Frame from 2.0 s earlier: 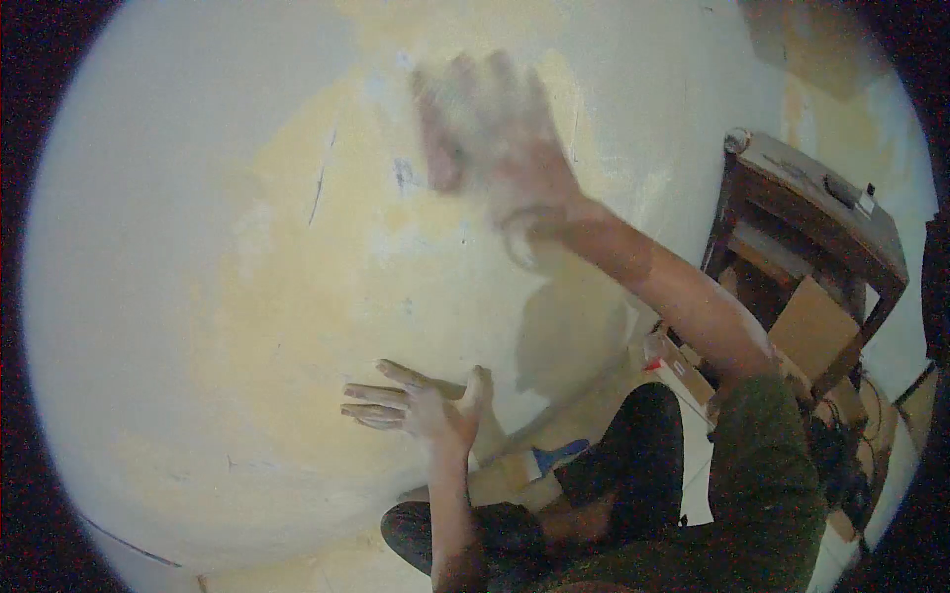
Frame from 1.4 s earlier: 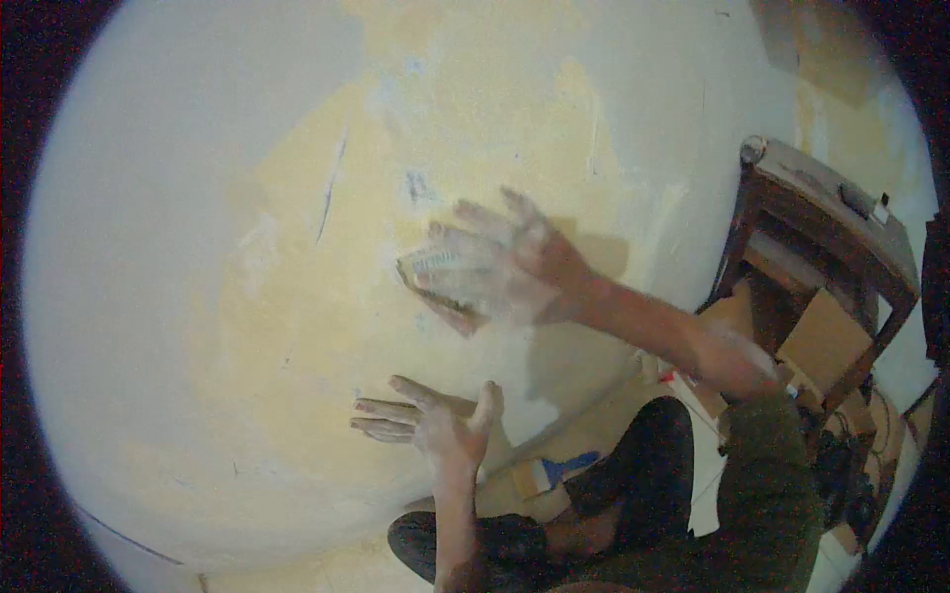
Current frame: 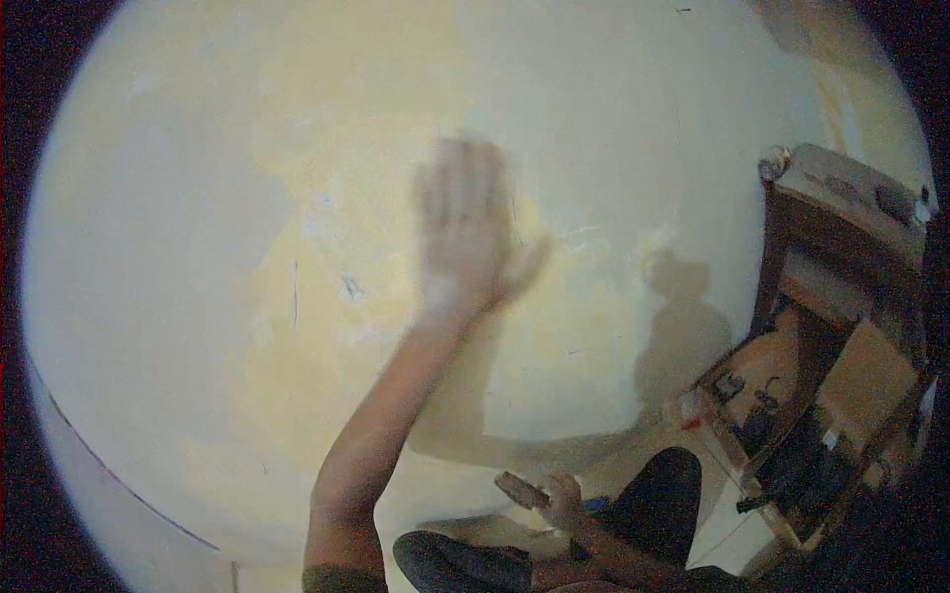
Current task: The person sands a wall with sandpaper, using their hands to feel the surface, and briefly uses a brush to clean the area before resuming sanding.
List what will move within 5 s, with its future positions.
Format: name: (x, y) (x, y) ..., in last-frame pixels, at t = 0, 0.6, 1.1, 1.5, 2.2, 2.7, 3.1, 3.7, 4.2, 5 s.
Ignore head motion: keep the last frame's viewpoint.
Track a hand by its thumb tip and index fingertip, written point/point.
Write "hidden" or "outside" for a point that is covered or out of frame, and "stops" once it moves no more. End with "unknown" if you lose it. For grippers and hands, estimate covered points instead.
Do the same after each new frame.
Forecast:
folded piece of sandpaper: (522, 491) (538, 502) (528, 478) (508, 477) (500, 433) (423, 349) (277, 101) (327, 51) outside outside
left hand: (548, 240)/(502, 153) (346, 161)/(267, 123) (571, 403)/(605, 359) (353, 185)/(306, 141) (495, 452)/(504, 419) (405, 363)/(404, 348) (266, 119)/(275, 98) (375, 108)/(351, 36) outside outside
right hand: (529, 496)/(532, 484) (543, 502)/(547, 495) (533, 472)/(539, 466) (515, 474)/(518, 466) (505, 441)/(494, 425) (466, 443)/(448, 427) (493, 364)/(487, 324) (487, 405)/(512, 383) (498, 401)/(518, 378) (506, 399)/(521, 375)

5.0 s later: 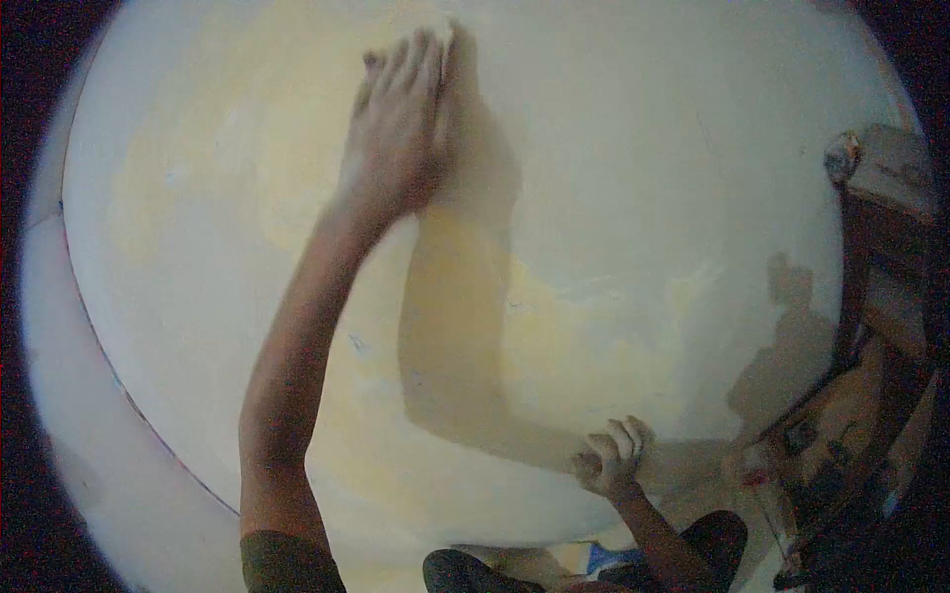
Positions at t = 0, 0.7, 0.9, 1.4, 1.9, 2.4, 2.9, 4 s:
folded piece of sandpaper: (413, 59) (430, 83) (433, 89) (440, 105) (414, 82) (388, 61) (405, 67) (366, 34)
left hand: (445, 103)/(442, 43) (452, 131)/(459, 69) (421, 29)/outside (455, 152)/(465, 94) (417, 78)/(430, 31) (421, 96)/(421, 39) (416, 117)/(433, 54) (374, 69)/(390, 13)
right hand: (573, 458)/(587, 439) (583, 465)/(610, 437) (594, 472)/(621, 446) (588, 472)/(612, 445) (576, 472)/(595, 447) (570, 478)/(590, 452) (578, 478)/(597, 451) (577, 486)/(600, 457)

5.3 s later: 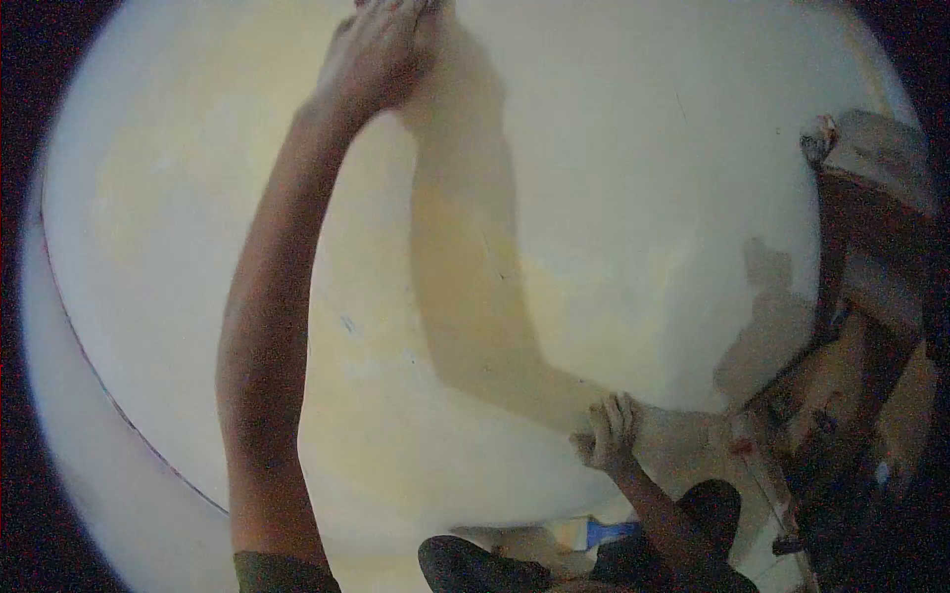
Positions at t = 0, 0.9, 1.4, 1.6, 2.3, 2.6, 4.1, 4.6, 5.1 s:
folded piece of sandpaper: hidden (413, 27) outside (364, 40) outside (377, 22) (513, 282) (526, 376) (508, 455)
left hand: (411, 32)/outside (430, 75)/(449, 9) (392, 14)/outside (370, 83)/(383, 28) (341, 16)/outside (373, 70)/(402, 15) (498, 300)/(433, 213) (442, 400)/(388, 367) (507, 440)/(498, 433)
right hand: (571, 439)/(591, 410) (549, 436)/(566, 409) (545, 438)/(563, 411) (538, 443)/(556, 416) (544, 431)/(562, 404) (554, 441)/(568, 415) (542, 310)/(520, 286) (522, 391)/(539, 363) (507, 467)/(522, 440)

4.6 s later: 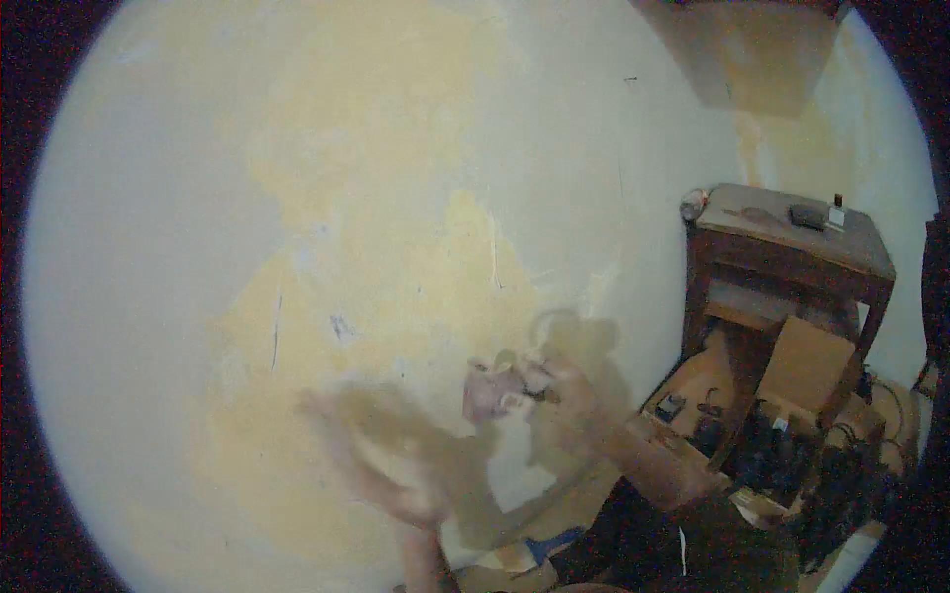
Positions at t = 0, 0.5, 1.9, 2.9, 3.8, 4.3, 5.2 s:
folded piece of sandpaper: (497, 391) (482, 491) (477, 164) (478, 105) (483, 190) (476, 151) (473, 100)
left hand: (416, 433)/(330, 400) (471, 477)/(458, 472) (423, 477)/(352, 475) (444, 488)/(390, 492) (395, 283)/(355, 224) (432, 314)/(398, 253) (440, 318)/(398, 258)
right hand: (502, 405)/(505, 377) (497, 500)/(494, 469) (457, 212)/(477, 138) (442, 166)/(477, 93) (455, 256)/(482, 171) (449, 217)/(479, 134) (445, 167)/(482, 95)

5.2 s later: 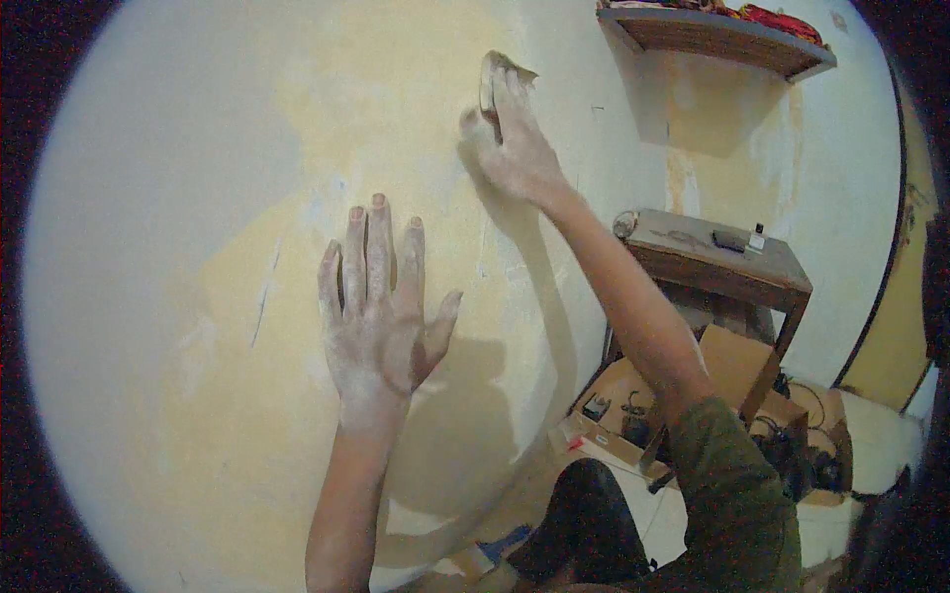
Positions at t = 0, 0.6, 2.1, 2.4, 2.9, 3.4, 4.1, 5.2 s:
folded piece of sandpaper: (503, 83) (479, 203) (505, 302) (517, 272) (517, 318) (544, 267) (516, 375) (554, 317)
left hand: (445, 295)/(411, 222) (434, 303)/(388, 212) (408, 306)/(380, 229) (408, 305)/(390, 230) (404, 295)/(395, 223) (436, 330)/(414, 261) (453, 461)/(377, 425) (460, 462)/(405, 463)
right hand: (460, 141)/(507, 82) (458, 270)/(475, 185) (474, 347)/(496, 278) (480, 331)/(508, 274) (496, 347)/(511, 305) (508, 334)/(513, 309) (477, 425)/(503, 375) (512, 374)/(541, 319)

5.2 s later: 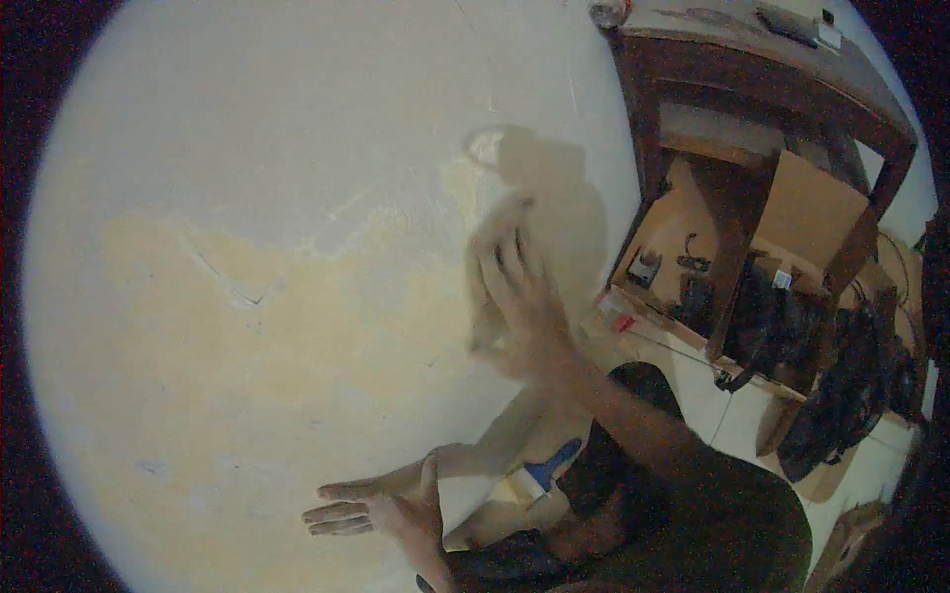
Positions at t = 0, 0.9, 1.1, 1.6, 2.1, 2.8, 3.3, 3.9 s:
folded piece of sandpaper: (505, 228) (460, 174) (490, 236) (494, 260) (497, 164) (508, 171) (511, 170) (519, 226)
left hand: (434, 463)/(380, 475) (438, 464)/(364, 475) (443, 461)/(389, 474) (448, 454)/(413, 465) (448, 463)/(423, 473) (440, 459)/(416, 467) (445, 461)/(417, 465) (447, 465)/(429, 477)
right hand: (458, 348)/(477, 246) (442, 333)/(437, 212) (477, 374)/(462, 267) (466, 392)/(469, 279) (456, 316)/(467, 183) (456, 314)/(476, 191) (467, 314)/(473, 199) (477, 357)/(489, 247)

